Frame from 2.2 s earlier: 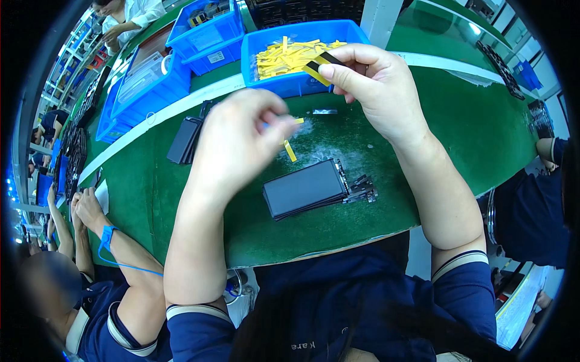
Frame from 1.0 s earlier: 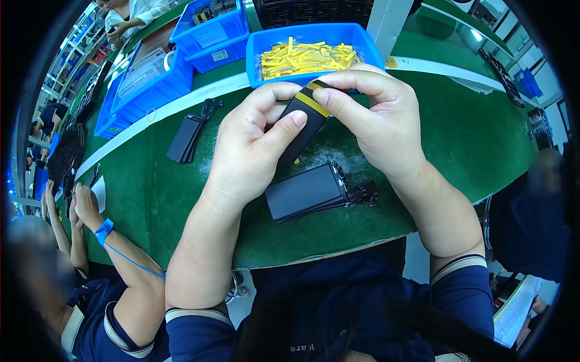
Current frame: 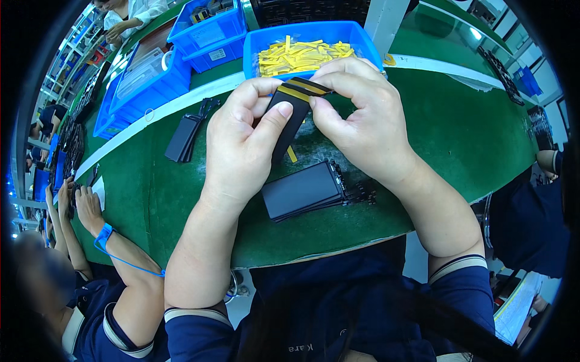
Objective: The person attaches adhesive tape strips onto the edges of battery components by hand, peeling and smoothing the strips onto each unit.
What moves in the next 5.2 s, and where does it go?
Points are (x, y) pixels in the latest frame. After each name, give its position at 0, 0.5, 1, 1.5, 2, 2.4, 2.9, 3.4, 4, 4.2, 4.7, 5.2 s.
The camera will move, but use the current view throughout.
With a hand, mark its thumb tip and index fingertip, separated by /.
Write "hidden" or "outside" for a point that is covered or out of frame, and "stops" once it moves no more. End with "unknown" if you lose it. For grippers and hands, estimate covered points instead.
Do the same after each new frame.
black phone battery: (285, 125) (284, 124) (291, 120) (286, 121) (294, 123) (191, 120) (181, 134) stops
black tape strip with yellow liner: (295, 91) (287, 87) (292, 88) (288, 84) (294, 89) (289, 99) (292, 121) (269, 135) hidden hidden hidden hidden
black tape strip with yellow liner: (310, 86) (311, 82) (312, 78) (313, 74) (320, 84) (312, 89) (298, 110) (313, 87) (307, 103) (306, 104) (299, 100) (286, 93)
left hand: (286, 102)/(281, 85) (288, 100)/(290, 86) (293, 108)/(291, 79) (283, 95)/(287, 77) (294, 106)/(284, 85) (181, 100)/(179, 97) (285, 121)/(287, 94) (265, 123)/(254, 108) (291, 123)/(280, 104) (298, 120)/(292, 103) (298, 121)/(293, 104) (280, 104)/(278, 92)
right hand: (315, 103)/(318, 91) (314, 111)/(310, 108) (323, 95)/(324, 90) (328, 81)/(327, 69) (320, 92)/(325, 81) (309, 103)/(313, 101) (305, 125)/(300, 121) (319, 82)/(320, 77) (312, 95)/(308, 89) (312, 95)/(309, 89) (310, 98)/(312, 95) (307, 106)/(314, 95)

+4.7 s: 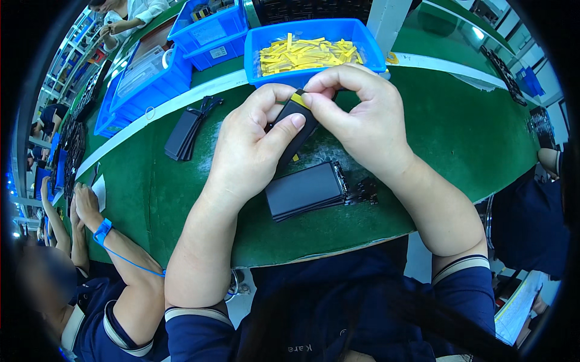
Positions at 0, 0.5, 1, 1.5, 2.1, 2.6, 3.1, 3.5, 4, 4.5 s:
black phone battery: (294, 129) (281, 123) (288, 125) (280, 125) (287, 121) (291, 122) (191, 129) (181, 133) stops
black tape strip with yellow liner: (301, 99) (287, 91) (294, 95) (284, 88) (292, 87) (291, 90) (290, 99) (270, 123) hidden hidden
black tape strip with yellow liner: hidden hidden hidden hidden hidden hidden hidden hidden (388, 60) (313, 77)
black tape strip with yellow liner: hidden hidden hidden hidden hidden hidden hidden hidden (389, 58) (327, 64)
left hand: (299, 120)/(294, 103) (281, 102)/(279, 90) (289, 107)/(286, 96) (280, 91)/(281, 83) (286, 96)/(286, 81) (291, 104)/(280, 86) (185, 98)/(179, 91) (267, 123)/(265, 114) (268, 117)/(263, 107) (293, 109)/(290, 89)
right hand: (312, 96)/(313, 94) (309, 104)/(316, 93) (311, 97)/(318, 91) (305, 109)/(310, 101) (323, 85)/(328, 78) (316, 90)/(320, 88) (307, 100)/(306, 100) (320, 85)/(321, 82) (379, 63)/(390, 70) (312, 77)/(315, 83)

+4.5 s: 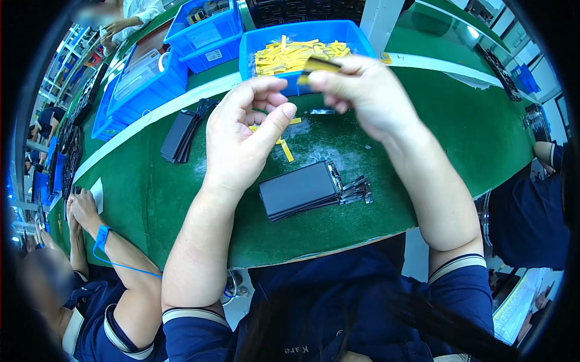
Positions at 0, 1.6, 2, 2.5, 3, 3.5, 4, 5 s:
black phone battery: (297, 188) (288, 129) (289, 130) (281, 125) (280, 126) (290, 128) (281, 123) (197, 131)
black tape strip with yellow liner: (308, 78) (299, 98) (298, 99) (287, 91) (287, 92) (284, 104) (284, 86) (282, 101)
black tape strip with yellow liner: (322, 65) (306, 85) (304, 85) (304, 83) (305, 81) (305, 79) (306, 77) (301, 88)
left hand: (289, 109)/(286, 90) (288, 111)/(293, 100) (288, 114)/(291, 97) (289, 110)/(286, 93) (282, 105)/(284, 93) (289, 114)/(284, 79) (283, 101)/(280, 80) (190, 112)/(183, 108)
right hand: (307, 78)/(310, 84) (311, 92)/(309, 81) (311, 93)/(309, 82) (306, 100)/(311, 86) (326, 87)/(324, 82) (307, 105)/(307, 101) (319, 87)/(321, 78) (299, 104)/(304, 104)

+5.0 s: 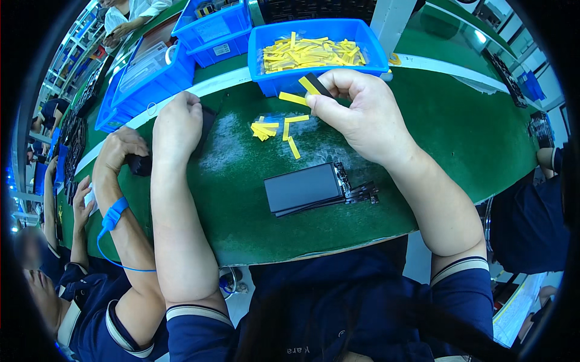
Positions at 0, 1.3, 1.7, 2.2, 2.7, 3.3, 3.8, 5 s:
black phone battery: (302, 188) (302, 188) (302, 188) (302, 188) (294, 129) (300, 129) (299, 128) (289, 122)
black tape strip with yellow liner: (293, 98) (294, 118) (309, 128) (272, 128) hidden hidden hidden hidden
black tape strip with yellow liner: (313, 86) (296, 103) (311, 113) (321, 86) (325, 87) (314, 104) (305, 95) (293, 87)
left hand: (198, 106)/(191, 101) (284, 108)/(282, 86) (298, 116)/(297, 85) (263, 121)/(256, 107) (315, 139)/(294, 113) (306, 119)/(299, 103) (306, 112)/(301, 97) (289, 94)/(291, 86)
right hand: (310, 102)/(315, 102) (318, 90)/(318, 91) (310, 100)/(309, 96) (324, 80)/(323, 76) (330, 80)/(328, 74) (319, 95)/(316, 93) (317, 100)/(324, 96) (315, 109)/(318, 103)

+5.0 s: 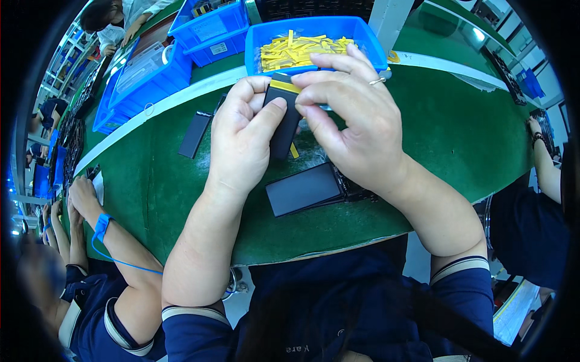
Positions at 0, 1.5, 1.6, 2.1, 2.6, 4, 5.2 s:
black phone battery: (282, 121) (291, 113) (289, 118) (293, 119) stops
black tape strip with yellow liner: (285, 85) (301, 98) (294, 92) (295, 96) (295, 87) stops
left hand: (281, 92)/(283, 85) (289, 98)/(283, 93) (280, 94)/(278, 90) (300, 109)/(293, 80) (290, 98)/(287, 83) (290, 100)/(281, 83) (294, 104)/(286, 85)
right hand: (308, 107)/(310, 101) (327, 81)/(336, 73) (322, 90)/(328, 82) (311, 107)/(312, 101) (323, 84)/(324, 82) (322, 82)/(321, 82) (320, 84)/(319, 85)

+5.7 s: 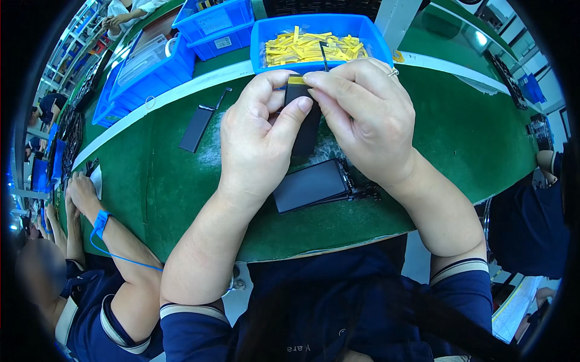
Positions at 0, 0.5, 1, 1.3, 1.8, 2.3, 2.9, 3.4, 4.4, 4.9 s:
black phone battery: (304, 119) (305, 114) (306, 120) (306, 120) (304, 118) (303, 117) (264, 98) (191, 131) stops
black tape strip with yellow liner: (298, 81) (299, 79) (297, 80) (302, 84) (300, 83) (304, 84) (305, 93) (304, 116) (268, 106) (271, 122)
left hand: (306, 97)/(294, 81) (306, 99)/(294, 80) (309, 100)/(296, 81) (309, 104)/(298, 83) (306, 100)/(292, 81) (305, 104)/(293, 79) (258, 88)/(248, 73) (299, 113)/(296, 92) (258, 101)/(256, 93) (264, 106)/(260, 99)
right hand: (319, 96)/(318, 82) (321, 91)/(321, 78) (319, 93)/(313, 83) (322, 93)/(318, 80) (320, 90)/(317, 78) (324, 85)/(324, 77) (323, 98)/(325, 93) (309, 116)/(309, 114) (353, 47)/(350, 49) (385, 59)/(395, 68)

